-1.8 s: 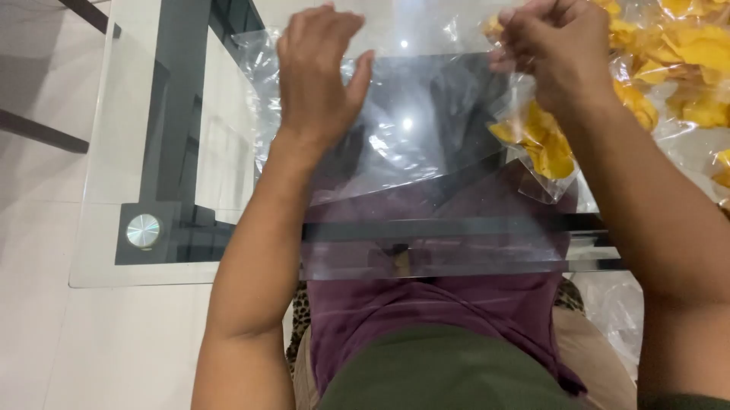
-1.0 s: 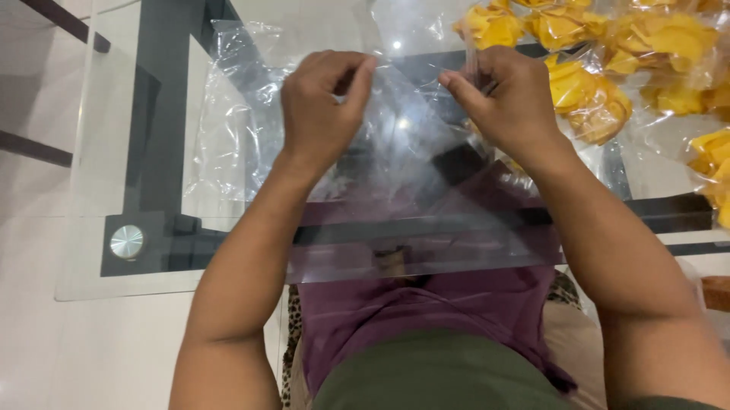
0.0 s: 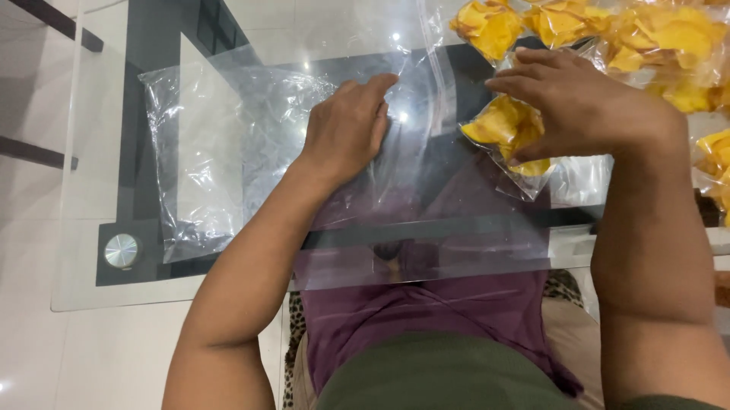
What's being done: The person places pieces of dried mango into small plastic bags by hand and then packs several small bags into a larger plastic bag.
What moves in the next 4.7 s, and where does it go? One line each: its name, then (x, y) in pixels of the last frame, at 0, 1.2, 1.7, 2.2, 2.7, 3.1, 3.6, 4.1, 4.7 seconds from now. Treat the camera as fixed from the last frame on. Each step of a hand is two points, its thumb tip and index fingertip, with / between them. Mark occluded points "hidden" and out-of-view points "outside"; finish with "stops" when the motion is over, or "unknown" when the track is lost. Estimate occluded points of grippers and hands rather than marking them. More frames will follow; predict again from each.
small bag of dried mango: (508, 134) (449, 134) (411, 120) (415, 151) (406, 157) (403, 166) stops
left hand: (379, 109)/(392, 82) (422, 135)/(443, 97) (395, 85)/(398, 86) (411, 112)/(417, 99) (407, 101)/(418, 113) (399, 92)/(403, 84) (393, 89)/(400, 63) (388, 90)/(396, 71) (385, 86)/(386, 87)
right hand: (516, 162)/(490, 82) (446, 95)/(447, 92) (449, 101)/(437, 72) (425, 107)/(428, 111) (429, 101)/(428, 90) (434, 88)/(432, 65) (445, 79)/(436, 61) (454, 80)/(445, 72) (459, 82)/(443, 79)

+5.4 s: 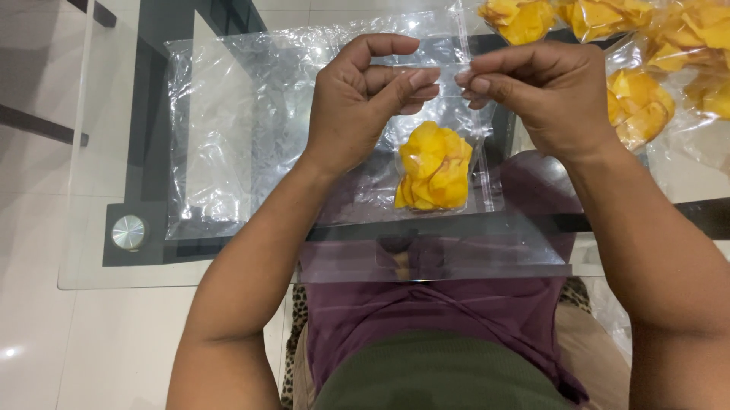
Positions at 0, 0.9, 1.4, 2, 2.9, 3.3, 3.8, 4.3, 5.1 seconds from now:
small bag of dried mango: (436, 157) (442, 151) (440, 141) (441, 140) (441, 133) (441, 125) (442, 120) (440, 115) (398, 44)
left hand: (425, 76)/(414, 51) (417, 81)/(424, 66) (399, 76)/(415, 64) (418, 79)/(418, 68) (417, 79)/(414, 64) (403, 78)/(413, 69) (415, 81)/(419, 75) (409, 62)/(410, 50) (425, 77)/(431, 65)
right hand: (470, 83)/(474, 65) (482, 73)/(481, 62) (486, 70)/(480, 60) (485, 74)/(473, 61) (475, 72)/(477, 63) (481, 64)/(475, 63) (486, 62)/(478, 61) (487, 63)/(477, 66) (482, 65)/(458, 82)

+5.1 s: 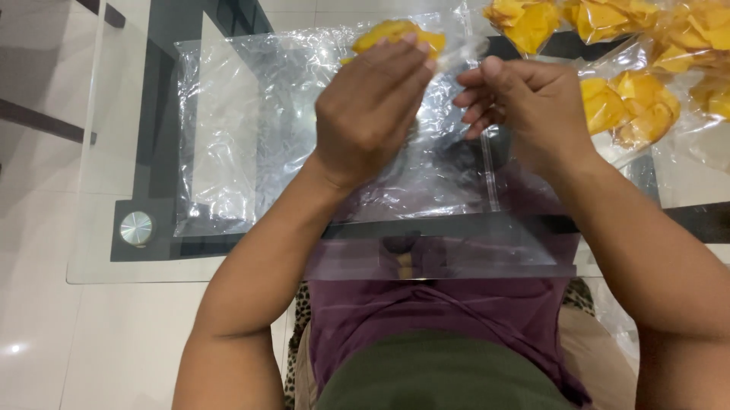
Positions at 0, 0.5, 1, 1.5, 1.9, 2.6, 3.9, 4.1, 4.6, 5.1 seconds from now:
large clear plastic zip bag: (333, 125) (333, 125) (341, 119) (346, 124) (339, 121) (365, 107) (388, 125) (408, 129) (412, 100) (387, 63)
small bag of dried mango: (401, 43) (488, 20) (528, 21) (468, 85) (358, 130) (337, 109) (233, 128) (282, 154) (286, 140) (310, 122)
left hand: (428, 76)/(434, 64) (465, 124)/(441, 60) (427, 114)/(416, 71) (432, 95)/(435, 42) (458, 115)/(460, 47) (474, 118)/(484, 64) (355, 97)/(354, 47) (295, 118)/(298, 71) (308, 128)/(301, 83) (324, 98)/(295, 65)
right hand: (485, 64)/(461, 82) (535, 18)/(527, 39) outside/(583, 2) (512, 56)/(514, 70) (457, 128)/(442, 126) (412, 117)/(416, 128) (298, 136)/(305, 147) (299, 133)/(306, 147) (329, 125)/(356, 134) outside

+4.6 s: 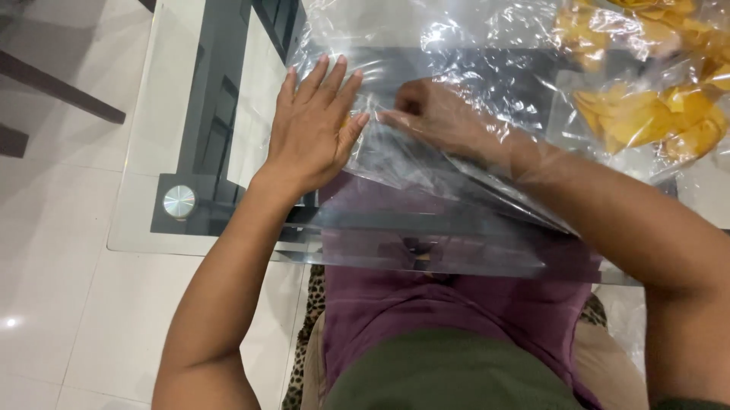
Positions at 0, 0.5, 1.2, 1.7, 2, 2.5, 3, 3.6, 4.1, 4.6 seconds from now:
large clear plastic zip bag: (468, 97) (444, 59) (465, 50) (450, 56) stops
small bag of dried mango: (346, 123) (365, 110) (344, 114) stops
small bag of dried mango: (625, 116) (625, 116) (627, 115) (619, 81) (614, 55) (513, 113) (511, 128) (524, 143) (519, 150) (515, 149)
left hand: (366, 115)/(360, 71) (382, 87)/(353, 55) (510, 130)/(514, 74) (513, 158)/(513, 99) (535, 132)/(526, 34) (514, 89)/(516, 70) (518, 105)/(509, 93) (510, 99)/(515, 77) (507, 94)/(517, 72) (500, 93)/(514, 72)
right hand: (380, 116)/(402, 127) outside (622, 121)/(656, 42) unknown

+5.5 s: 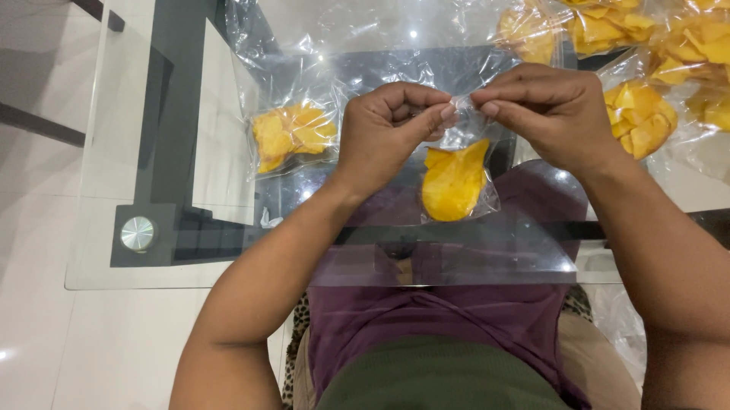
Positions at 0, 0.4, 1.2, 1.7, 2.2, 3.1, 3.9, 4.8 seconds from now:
small bag of dried mango: (454, 171) (454, 165) (458, 154) (457, 153) (458, 154) (462, 138) (438, 49) (576, 20)
left hand: (451, 113)/(447, 99) (446, 110)/(450, 86) (429, 102)/(448, 90) (432, 111)/(447, 100) (446, 110)/(444, 91) (435, 105)/(442, 86) (420, 77)/(413, 67) (451, 121)/(418, 65)
right hand: (481, 111)/(477, 94) (484, 105)/(484, 81) (494, 95)/(490, 81) (495, 101)/(483, 90) (489, 105)/(484, 76) (492, 87)/(485, 88) (516, 78)/(506, 77) outside/(602, 25)

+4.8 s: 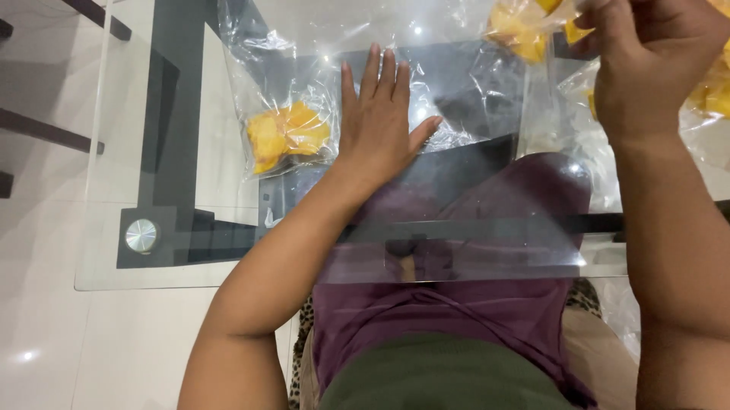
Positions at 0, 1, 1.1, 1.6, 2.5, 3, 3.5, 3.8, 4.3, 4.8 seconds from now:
large clear plastic zip bag: (388, 74) (387, 67) (387, 67) (407, 72) (419, 83) (422, 88) (424, 101) (442, 120) (443, 120) (458, 123)
small bag of dried mango: (559, 11) (596, 16) (585, 32) (553, 11) (499, 73) (459, 80) (426, 68) (388, 74) (338, 90) (347, 86)
left hand: (440, 117)/(406, 63) (412, 100)/(411, 69) (414, 104)/(414, 74) (485, 173)/(473, 77) (485, 166)/(496, 151) (490, 154)/(479, 167) (503, 175)/(491, 173) (510, 204)/(510, 192) (519, 230)/(518, 212) (374, 113)/(350, 52)
right hand: outside/(585, 15) (662, 8)/(674, 13) (653, 10)/(671, 21) outside/(623, 7) (556, 54)/(552, 62) (510, 82)/(509, 81) (470, 72)/(475, 74) (432, 82)/(437, 79) (378, 92)/(383, 92) (375, 91)/(381, 96)

